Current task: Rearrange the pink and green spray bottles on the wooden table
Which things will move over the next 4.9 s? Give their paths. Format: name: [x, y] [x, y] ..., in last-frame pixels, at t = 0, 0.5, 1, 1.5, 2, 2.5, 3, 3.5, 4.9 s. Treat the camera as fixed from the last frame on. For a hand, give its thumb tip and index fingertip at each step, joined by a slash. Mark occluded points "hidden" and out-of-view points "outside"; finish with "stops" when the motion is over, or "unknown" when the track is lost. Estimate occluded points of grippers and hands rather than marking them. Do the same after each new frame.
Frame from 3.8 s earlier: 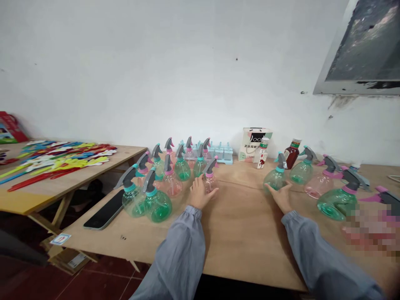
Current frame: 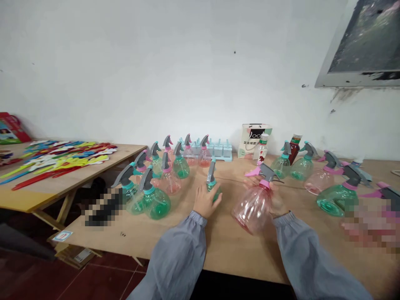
pink spray bottle: [254, 205] [298, 193] [299, 181] stops
green spray bottle: [211, 187] [212, 187] [212, 187] [226, 192] [248, 200] [249, 202] [264, 208] [262, 215] [269, 200]
pink spray bottle: [204, 154] [204, 154] [204, 154] [204, 154] [204, 154] [208, 169] [212, 183] stops
left hand: [219, 193]/[219, 183] [219, 193]/[220, 184] [219, 193]/[220, 184] [234, 204]/[235, 189] [230, 191]/[232, 184] unknown
right hand: [260, 178]/[251, 176] [297, 178]/[302, 174] [294, 174]/[304, 169] [257, 187]/[265, 170] [246, 189]/[250, 173] [260, 182]/[250, 179] [269, 175]/[247, 179] [273, 183]/[251, 182] [286, 185]/[282, 182]

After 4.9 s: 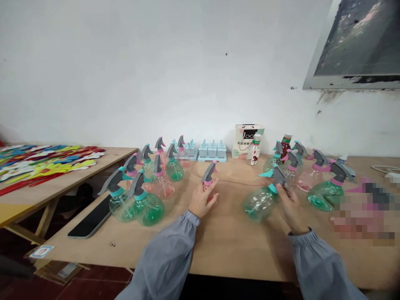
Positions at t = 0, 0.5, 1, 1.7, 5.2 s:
green spray bottle: [262, 200] [311, 199] [309, 195] stops
pink spray bottle: [208, 186] [208, 186] [216, 188] [243, 203] [328, 223]
green spray bottle: [148, 206] [148, 206] [148, 206] [148, 206] [215, 189]
left hand: [216, 194]/[217, 180] [216, 194]/[217, 181] [224, 199]/[225, 185] [182, 194]/[169, 183] [218, 194]/[210, 180]
right hand: [279, 184]/[274, 181] [322, 188]/[319, 188] [276, 194]/[284, 182] [247, 180]/[245, 176] [268, 203]/[272, 190]

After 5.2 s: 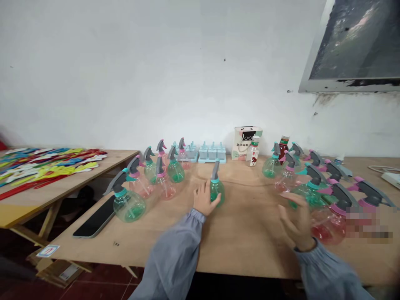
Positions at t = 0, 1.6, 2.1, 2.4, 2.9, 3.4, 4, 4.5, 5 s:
green spray bottle: [216, 189] hidden hidden hidden [260, 182] [255, 183] [259, 170] [256, 166] [253, 164]
pink spray bottle: [164, 183] [199, 185] [199, 185] [199, 184] [200, 185] [200, 185] [200, 186] [201, 186] [224, 201]
left hand: [218, 194]/[210, 180] [207, 192]/[195, 181] [207, 193]/[196, 182] [207, 193]/[196, 182] [207, 192]/[196, 183] [207, 193]/[196, 182] [207, 193]/[196, 183] [208, 192]/[200, 180] [227, 213]/[223, 195]

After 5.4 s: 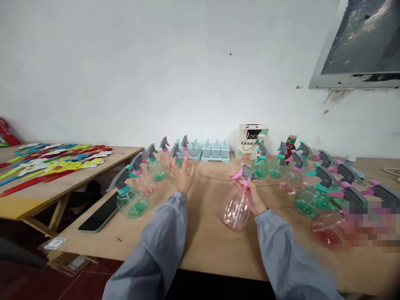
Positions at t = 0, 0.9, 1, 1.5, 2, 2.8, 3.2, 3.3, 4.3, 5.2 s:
pink spray bottle: [237, 203] [248, 213] [248, 211] [249, 211] [251, 202] [270, 183] [271, 177] stops
green spray bottle: [177, 164] [206, 189] [207, 188] [206, 188] [207, 188] [207, 189] [208, 189] [211, 190] [242, 202] [246, 212]
pink spray bottle: [186, 152] [186, 152] [186, 152] [186, 152] [186, 152] [186, 152] [186, 152] [186, 152] hidden [205, 189]
left hand: [194, 167]/[188, 158] [213, 199]/[213, 185] [213, 199]/[212, 185] [213, 199]/[212, 185] [213, 199]/[212, 185] [213, 199]/[212, 185] [214, 199]/[214, 186] [218, 202]/[218, 187] unknown
right hand: [245, 177]/[235, 176] [257, 176]/[235, 170] [259, 176]/[235, 170] [265, 174]/[239, 172] [265, 172]/[250, 174] [263, 178]/[277, 172] [266, 176]/[282, 171] [258, 179]/[271, 172] [240, 192]/[239, 174] [251, 179]/[246, 181]

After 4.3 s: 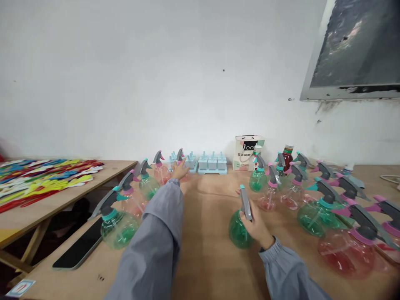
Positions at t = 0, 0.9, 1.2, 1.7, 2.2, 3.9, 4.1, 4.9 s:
green spray bottle: [242, 224] [247, 238] [245, 237] [243, 236] [270, 227] [286, 221] stops
pink spray bottle: hidden [202, 209] [203, 208] [202, 208] [203, 210] [237, 234] [237, 238] [233, 250]
green spray bottle: [118, 226] [118, 226] [118, 226] [118, 226] [118, 226] [149, 218] [194, 222] [199, 210]
right hand: [239, 211]/[238, 191] [251, 198]/[246, 200] [250, 200]/[245, 201] [249, 200]/[247, 202] [273, 202]/[272, 206] [246, 208]/[238, 198] [246, 209]/[238, 200] [245, 204]/[241, 208]

